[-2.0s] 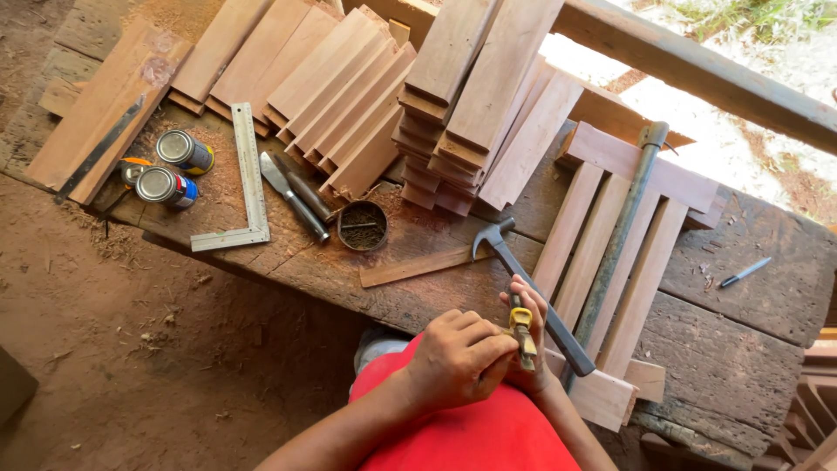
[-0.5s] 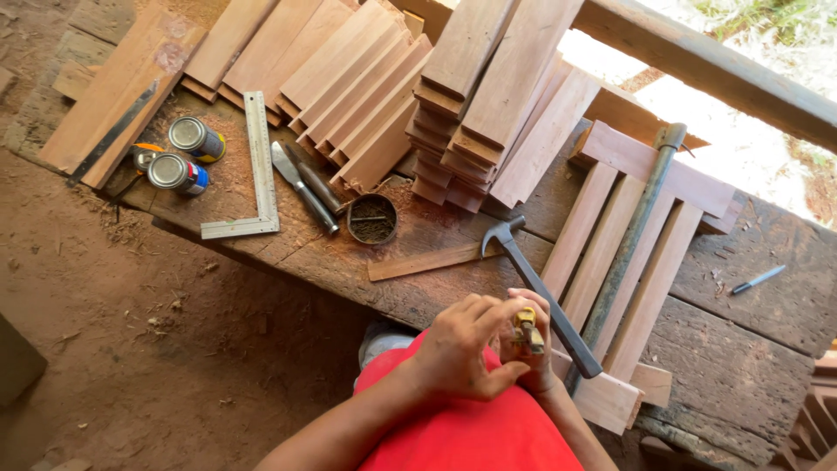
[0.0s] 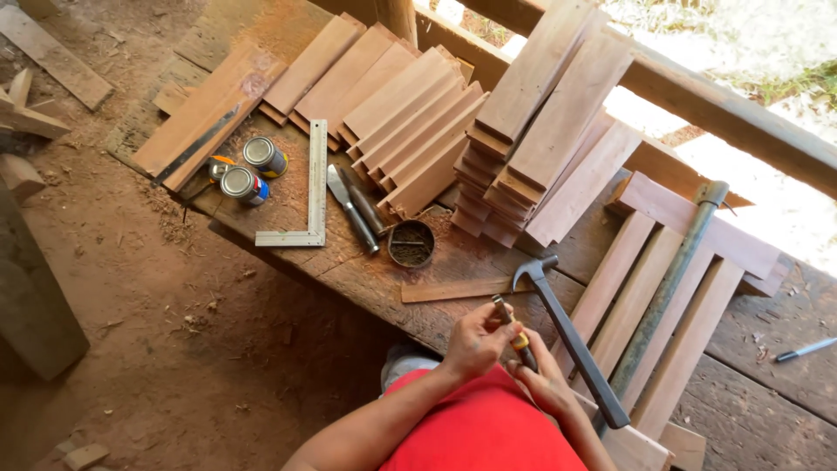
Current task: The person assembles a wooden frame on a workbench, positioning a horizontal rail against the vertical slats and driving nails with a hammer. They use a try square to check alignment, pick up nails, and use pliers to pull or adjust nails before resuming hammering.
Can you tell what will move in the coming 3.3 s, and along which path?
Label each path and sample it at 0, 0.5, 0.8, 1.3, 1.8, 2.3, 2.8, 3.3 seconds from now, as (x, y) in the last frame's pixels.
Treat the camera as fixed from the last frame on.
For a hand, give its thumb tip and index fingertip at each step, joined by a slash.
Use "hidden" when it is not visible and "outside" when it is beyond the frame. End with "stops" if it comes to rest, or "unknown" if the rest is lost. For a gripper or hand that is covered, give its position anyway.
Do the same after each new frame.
yellow and black pliers: (517, 336) (424, 345) (375, 384) (387, 384) (470, 308) (510, 258) stops
claw hammer: (566, 332) (566, 332) (566, 332) (566, 332) (566, 332) (577, 322) (601, 336) (622, 349)
left hand: (515, 327)/(515, 317) (411, 348)/(407, 363) (351, 396)/(370, 417) (319, 421)/(333, 419) (367, 346)/(359, 336) (473, 302)/(476, 296) (637, 232)/(637, 229) (633, 232)/(634, 236)
right hand: (513, 365)/(509, 328) (438, 368)/(448, 350) (404, 396)/(411, 370) (415, 400)/(423, 396) (477, 339)/(478, 303) (561, 340)/(586, 316) unknown

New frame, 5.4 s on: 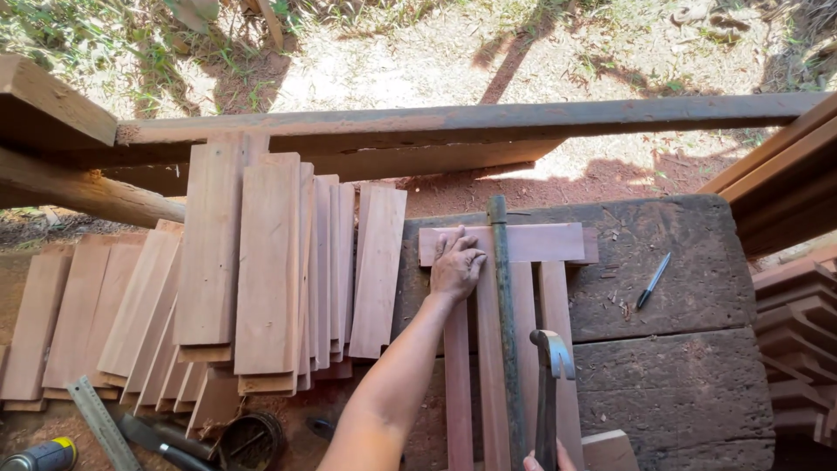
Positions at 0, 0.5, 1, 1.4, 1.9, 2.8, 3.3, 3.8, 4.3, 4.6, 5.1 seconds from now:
claw hammer: hidden hidden (541, 383) (524, 313) (523, 304) (520, 299) (514, 297) (533, 291) (539, 285) (525, 290) (531, 282)
left hand: (486, 259)/(485, 257) (488, 259)/(485, 257) (485, 260)/(484, 260) (486, 260)/(485, 262) (490, 258)/(488, 260) (488, 257)/(486, 256) (492, 358)/(483, 322) (494, 356)/(485, 321) stops

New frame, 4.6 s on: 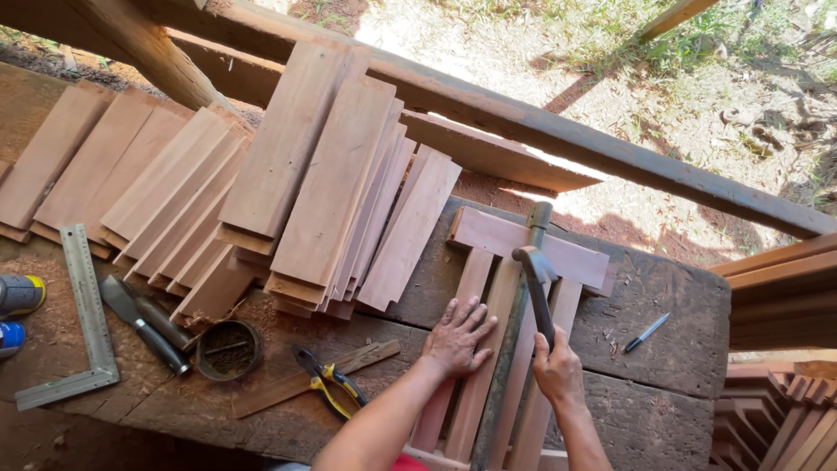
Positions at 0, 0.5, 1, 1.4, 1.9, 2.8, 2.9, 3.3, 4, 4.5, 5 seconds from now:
yellow and black pliers: (327, 379) (327, 379) (327, 379) (327, 379) (327, 379) (327, 379) (327, 379) (327, 379) (310, 388) (267, 457) (288, 449)
claw hammer: (539, 301) (547, 295) (561, 305) (553, 298) (543, 291) (435, 382) (430, 378) (414, 390) stops
right hand: (541, 339)/(549, 327) (545, 335)/(552, 323) (547, 352)/(558, 341) (547, 340)/(556, 332) (540, 328)/(547, 324) (448, 404)/(454, 371) (442, 390)/(443, 362) (368, 399)/(370, 371) (330, 415)/(354, 366) (281, 469)/(274, 448) outside/(300, 447)

